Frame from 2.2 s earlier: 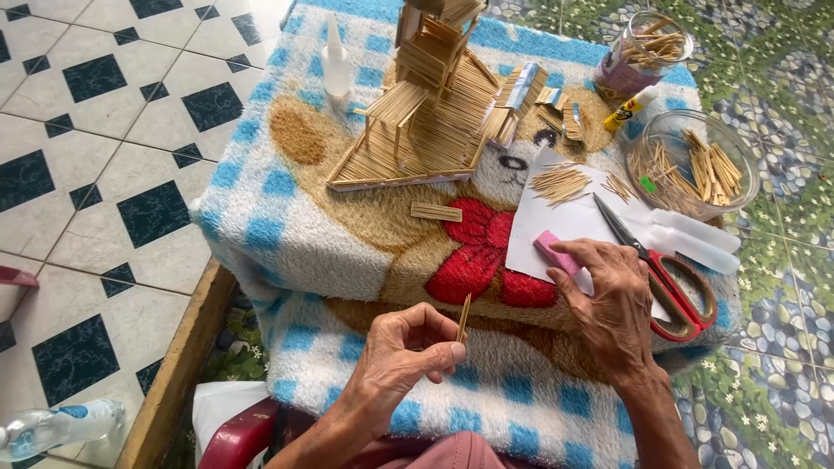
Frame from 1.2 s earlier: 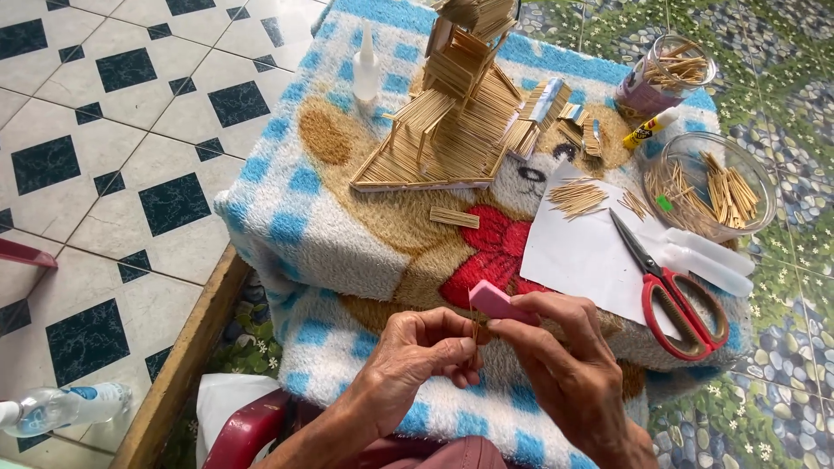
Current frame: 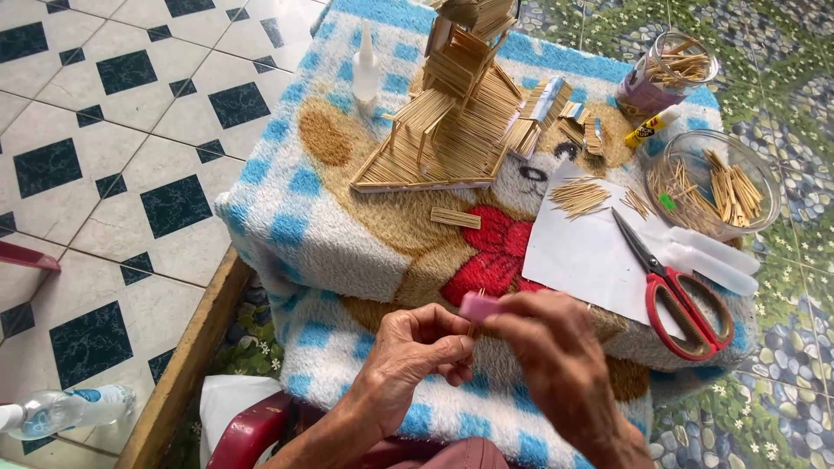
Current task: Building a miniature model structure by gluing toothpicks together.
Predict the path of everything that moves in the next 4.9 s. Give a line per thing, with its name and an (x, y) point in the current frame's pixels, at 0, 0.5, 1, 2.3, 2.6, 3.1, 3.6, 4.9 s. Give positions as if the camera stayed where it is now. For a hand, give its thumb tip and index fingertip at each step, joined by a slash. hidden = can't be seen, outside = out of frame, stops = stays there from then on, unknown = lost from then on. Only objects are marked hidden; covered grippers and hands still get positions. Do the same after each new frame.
pink sanding block: (480, 307) (472, 317) (552, 261) (582, 259) (566, 266) (590, 253) (578, 267) (572, 239)
narrow strip of toothpicks: (476, 323) (482, 303) (483, 317) (545, 301) (524, 271) (516, 273) (533, 292) (517, 283)
left hand: (475, 343)/(469, 340) (472, 340)/(472, 340) (479, 345)/(481, 341) (532, 318)/(535, 318) (520, 299)/(520, 301) (517, 308)/(508, 303) (528, 322)/(520, 319) (515, 314)/(513, 313)
right hand: (504, 335)/(493, 316) (493, 345)/(484, 329) (553, 279)/(553, 259) (560, 299)/(549, 281) (557, 288)/(557, 254) (587, 288)/(593, 245) (578, 303)/(592, 269) (578, 263)/(581, 239)

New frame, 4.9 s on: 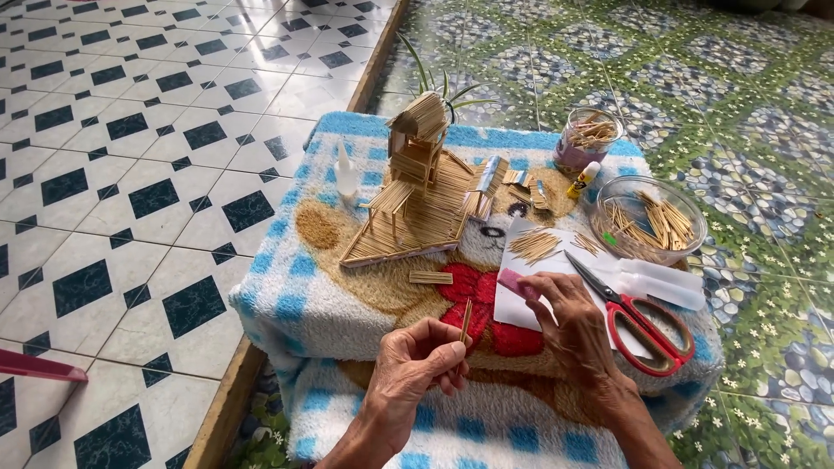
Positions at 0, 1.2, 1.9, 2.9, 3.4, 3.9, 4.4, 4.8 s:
pink sanding block: (515, 283) (514, 289) (514, 289) (514, 289) (514, 289) (516, 289) (483, 323) (472, 337)
narrow strip of toothpicks: (465, 322) (464, 334) (483, 346) (497, 356) (499, 355) (477, 337) (466, 344) (474, 354)
left hand: (466, 347)/(466, 347) (475, 351)/(470, 350) (491, 371)/(484, 369) (498, 385)/(501, 379) (495, 375)/(498, 370) (481, 364)/(482, 357) (473, 358)/(465, 352) (473, 362)/(476, 359)
right hand: (527, 302)/(523, 282) (471, 362)/(473, 355) (488, 357)/(488, 345) (514, 342)/(490, 335) (503, 349)/(499, 347) (524, 314)/(520, 288) (499, 349)/(506, 317) (485, 362)/(476, 329)

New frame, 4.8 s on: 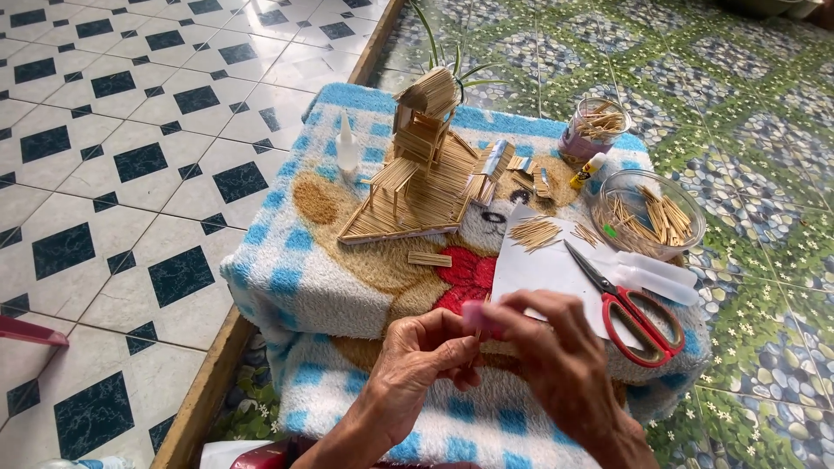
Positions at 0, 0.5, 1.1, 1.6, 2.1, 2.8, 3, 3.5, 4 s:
pink sanding block: (480, 317) (480, 324) (537, 289) (526, 292) (505, 296) (519, 319) (527, 310) (531, 279) (536, 280)
narrow strip of toothpicks: (478, 334) (481, 339) (485, 322) (482, 322) (494, 278) hidden hidden hidden hidden
left hand: (478, 341)/(480, 339) (484, 343)/(480, 345) (486, 353)/(480, 345) (485, 347)/(482, 345) (486, 297)/(482, 294) (529, 221)/(531, 236) (531, 213)/(526, 217) (522, 223)/(532, 223) (534, 201)/(545, 197)
right hand: (489, 342)/(484, 308) (492, 354)/(486, 316) (547, 313)/(552, 280) (535, 314)/(539, 283) (513, 311)/(519, 292) (540, 331)/(540, 319) (545, 322)/(550, 310) (540, 287)/(544, 272) (652, 213)/(653, 214)

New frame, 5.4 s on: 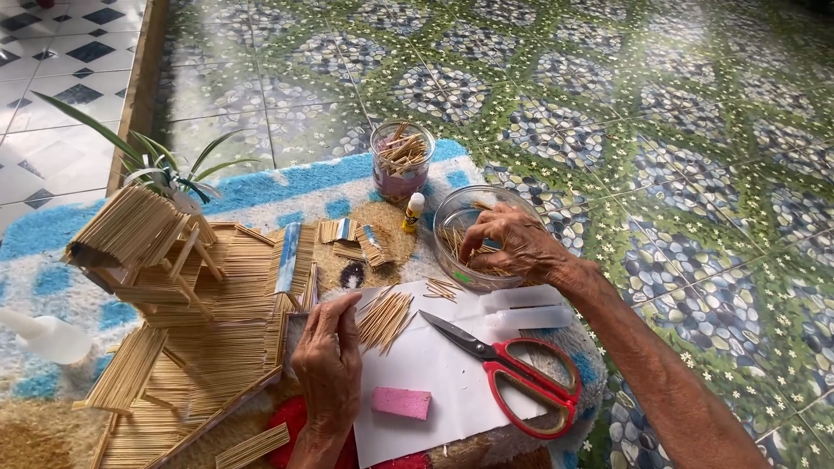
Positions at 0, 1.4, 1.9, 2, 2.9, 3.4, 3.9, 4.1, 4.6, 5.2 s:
right hand: (464, 267)/(465, 262) (412, 127)/(406, 128) (487, 235)/(488, 236) (484, 238)/(491, 243) (484, 243)/(478, 239) (488, 254)/(488, 253) (486, 259)/(486, 259) (485, 263)/(484, 262) (494, 247)/(482, 249) (424, 116)/(430, 108)

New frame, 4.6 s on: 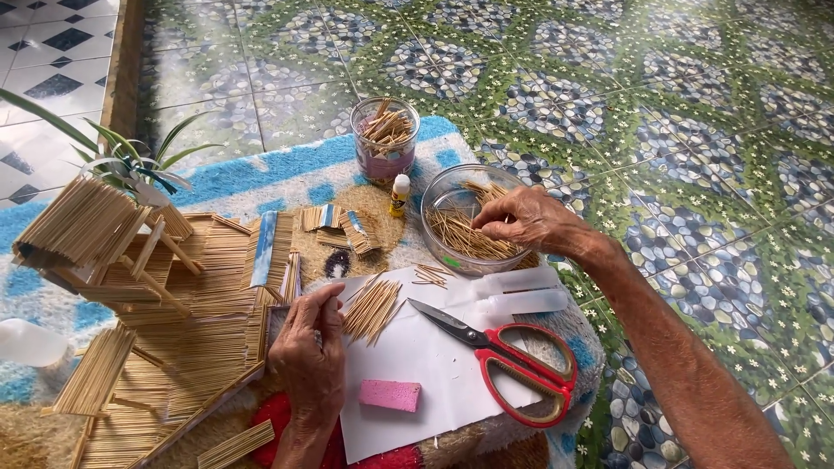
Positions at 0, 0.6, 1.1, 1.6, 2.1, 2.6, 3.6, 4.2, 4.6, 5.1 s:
right hand: (484, 230)/(472, 232) (404, 90)/(409, 81) (406, 108)/(408, 100) (452, 244)/(473, 224) (467, 227)/(470, 225) (474, 217)/(469, 214) (473, 230)/(468, 233) (490, 215)/(490, 220) (427, 101)/(423, 110) (471, 182)/(473, 182)

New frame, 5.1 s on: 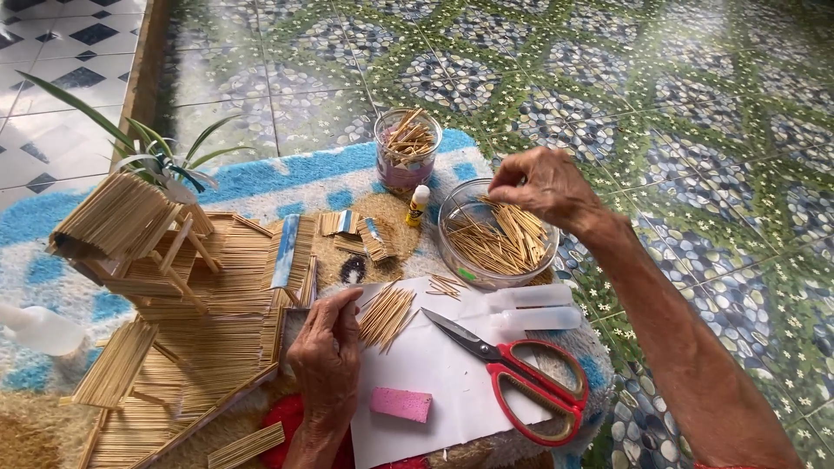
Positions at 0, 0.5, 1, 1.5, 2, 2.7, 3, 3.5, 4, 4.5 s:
red-handled scissors: (503, 360) (503, 360) (503, 360) (503, 360) (502, 359) (523, 361) stops
right hand: (491, 197)/(493, 197) (481, 235)/(489, 233) (491, 215)/(480, 219) (518, 268)/(513, 265) (532, 406)/(535, 370) (560, 326)/(562, 312) (553, 230)/(556, 222) (544, 223)/(534, 214) (547, 210)/(552, 194) (477, 216)/(480, 215)

